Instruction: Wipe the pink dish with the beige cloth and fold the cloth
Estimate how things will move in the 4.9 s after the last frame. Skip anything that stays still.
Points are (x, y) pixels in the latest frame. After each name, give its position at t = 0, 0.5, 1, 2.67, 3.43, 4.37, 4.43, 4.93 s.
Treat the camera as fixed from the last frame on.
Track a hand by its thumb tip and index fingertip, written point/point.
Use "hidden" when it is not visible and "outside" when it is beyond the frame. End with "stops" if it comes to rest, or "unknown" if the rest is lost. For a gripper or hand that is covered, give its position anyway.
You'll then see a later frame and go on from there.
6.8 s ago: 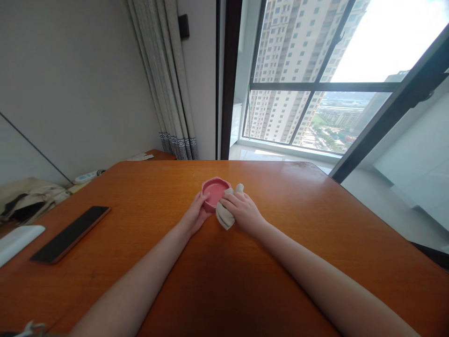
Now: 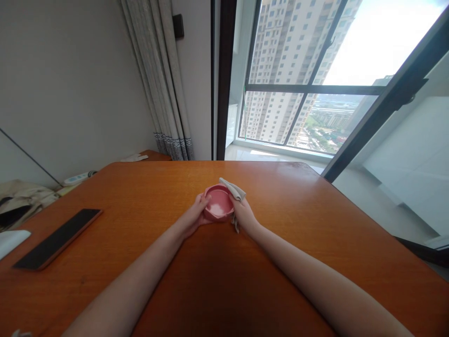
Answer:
pink faceted dish: (219, 203) (221, 204) (221, 200) (194, 192) hidden hidden (286, 192) (286, 192)
beige cloth: (235, 192) (235, 190) hidden (216, 224) (217, 219) (217, 218) (217, 220) (208, 206)
left hand: (211, 198)/(212, 193) (210, 196)/(214, 193) (209, 195)/(209, 192) (182, 190)/(186, 188) (232, 243)/(229, 229) (227, 233)/(227, 233) (226, 226)/(225, 226) (185, 194)/(180, 192)

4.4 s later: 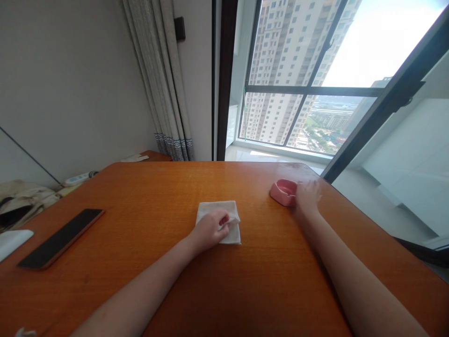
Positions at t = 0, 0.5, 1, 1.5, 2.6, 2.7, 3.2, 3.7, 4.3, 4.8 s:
beige cloth: (220, 219) (212, 206) (227, 201) (221, 211) (219, 209) (219, 209) (271, 232) (311, 237) (317, 234) (317, 234)
left hand: (228, 225)/(227, 225) (188, 194)/(183, 192) (193, 198)/(190, 188) (201, 203)/(198, 199) (228, 225)/(234, 225) (232, 229)/(235, 227) (226, 216)/(230, 216) (234, 221)/(237, 220) (228, 232)/(234, 226) (226, 237)/(233, 232)
right hand: (299, 180)/(305, 173) (232, 221)/(226, 216) (251, 205)/(242, 201) (240, 209)/(243, 206) (240, 211)/(235, 197) (242, 207)/(237, 195) (275, 230)/(271, 227) (301, 220)/(295, 217) (226, 227)/(211, 216) (224, 234)/(208, 219)

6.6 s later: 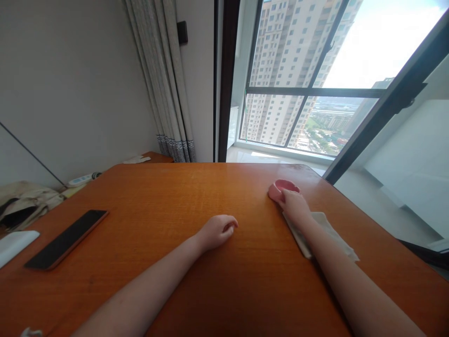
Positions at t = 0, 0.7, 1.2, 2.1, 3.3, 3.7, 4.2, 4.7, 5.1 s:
pink faceted dish: (282, 191) (188, 187) (169, 189) stops
beige cloth: (327, 234) (327, 234) (294, 236) (237, 239) (156, 228) stops
left hand: (232, 228)/(237, 229) (196, 198)/(192, 197) (176, 196)/(174, 192) (223, 246)/(228, 236) (236, 211)/(241, 211) (235, 215)/(240, 218) stops
right hand: (277, 197)/(281, 200) (273, 201)/(267, 191) unknown

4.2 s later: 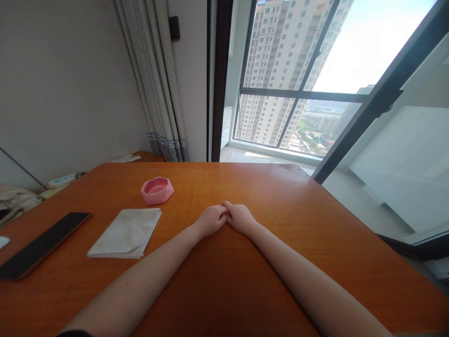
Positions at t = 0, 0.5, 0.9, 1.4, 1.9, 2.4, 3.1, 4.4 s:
pink faceted dish: (157, 191) (157, 191) (157, 191) (157, 191) (161, 189) (166, 190) (221, 201) (220, 202)
beige cloth: (128, 234) (128, 234) (128, 234) (128, 234) (128, 234) (128, 234) (128, 234) (159, 226)
left hand: (225, 216)/(230, 219) (225, 216)/(229, 219) (225, 216)/(229, 219) (225, 216)/(229, 220) (165, 188)/(157, 177) (175, 198)/(172, 197) (224, 217)/(224, 211) (158, 214)/(156, 206)
right hand: (224, 213)/(223, 211) (224, 213)/(223, 210) (225, 213)/(223, 211) (225, 214)/(224, 213) (221, 209)/(224, 215) (225, 204)/(222, 211) (232, 195)/(226, 195) unknown

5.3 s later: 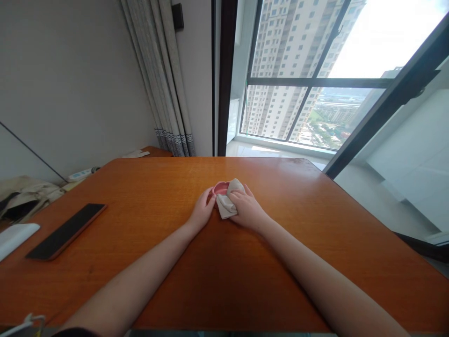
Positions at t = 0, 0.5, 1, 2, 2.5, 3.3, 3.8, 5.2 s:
beige cloth: (229, 200) (225, 201) (224, 203) (224, 204) (227, 202) (224, 204) (225, 203) (223, 208)
left hand: (215, 195)/(216, 189) (218, 195)/(214, 189) (214, 196)/(212, 182) (216, 198)/(209, 181) (221, 200)/(207, 179) (217, 198)/(212, 184) (221, 201)/(207, 181) (214, 199)/(210, 179)

